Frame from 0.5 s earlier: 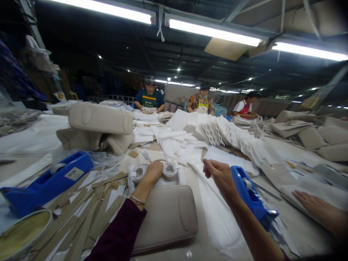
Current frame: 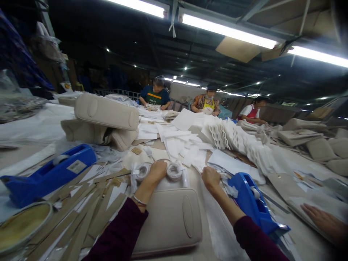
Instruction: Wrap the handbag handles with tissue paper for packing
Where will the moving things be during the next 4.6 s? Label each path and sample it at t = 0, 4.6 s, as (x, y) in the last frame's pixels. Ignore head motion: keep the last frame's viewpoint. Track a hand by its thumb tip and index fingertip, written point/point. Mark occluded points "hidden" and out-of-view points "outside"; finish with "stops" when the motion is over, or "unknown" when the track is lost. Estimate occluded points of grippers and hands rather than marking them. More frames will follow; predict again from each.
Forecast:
white tissue paper strip: (213, 203) outside
left hand: (164, 167)/(166, 169) (158, 156)/(160, 153)
right hand: (204, 173)/(205, 173) outside

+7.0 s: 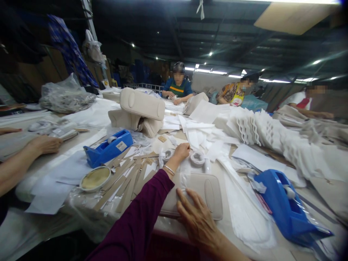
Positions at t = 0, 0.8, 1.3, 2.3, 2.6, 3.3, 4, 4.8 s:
white tissue paper strip: (184, 178) (186, 193) (183, 213) (182, 191) (184, 188) (186, 180) (186, 179) (184, 193)
piece of clear tape: hidden hidden hidden hidden hidden hidden (333, 245) (184, 179)
left hand: (189, 149)/(190, 150) (184, 198)/(192, 193) (184, 203)/(190, 195) (178, 199)/(183, 192) (183, 206)/(187, 192) (184, 201)/(192, 190) (184, 203)/(192, 190) (185, 205)/(189, 193)
right hand: (183, 216)/(177, 206) outside outside (185, 180)/(185, 183) (186, 177)/(187, 181) (329, 206)/(325, 211) outside/(345, 244) (192, 181)/(190, 184)

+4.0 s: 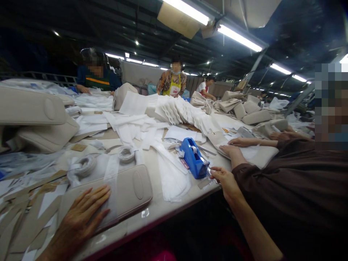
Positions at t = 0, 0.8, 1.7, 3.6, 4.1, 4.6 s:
white tissue paper strip: (111, 185) (109, 202) (112, 206) (119, 194) stops
piece of clear tape: (209, 171) (103, 187) (104, 186) (119, 194) stops
left hand: (106, 213)/(112, 194) (100, 217)/(105, 200) (101, 213)/(108, 197) (60, 204)/(63, 195) (72, 151)/(74, 150) (69, 139)/(71, 139)
right hand: (210, 168)/(211, 168) (106, 186)/(108, 189) (99, 182)/(97, 180) unknown

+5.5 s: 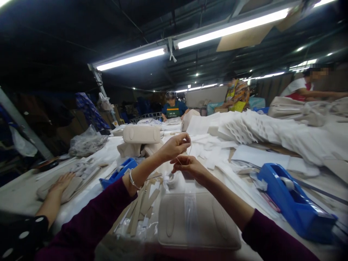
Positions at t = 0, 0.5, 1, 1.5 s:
brown hang tag with string: (186, 156) (209, 169) (200, 157) (185, 155)
left hand: (191, 146)/(189, 146) (192, 146)/(191, 146) (195, 173)/(197, 172) (189, 160)/(187, 149)
right hand: (176, 168)/(172, 164) (197, 154)/(198, 158) (197, 154)/(199, 156) (181, 152)/(184, 155)

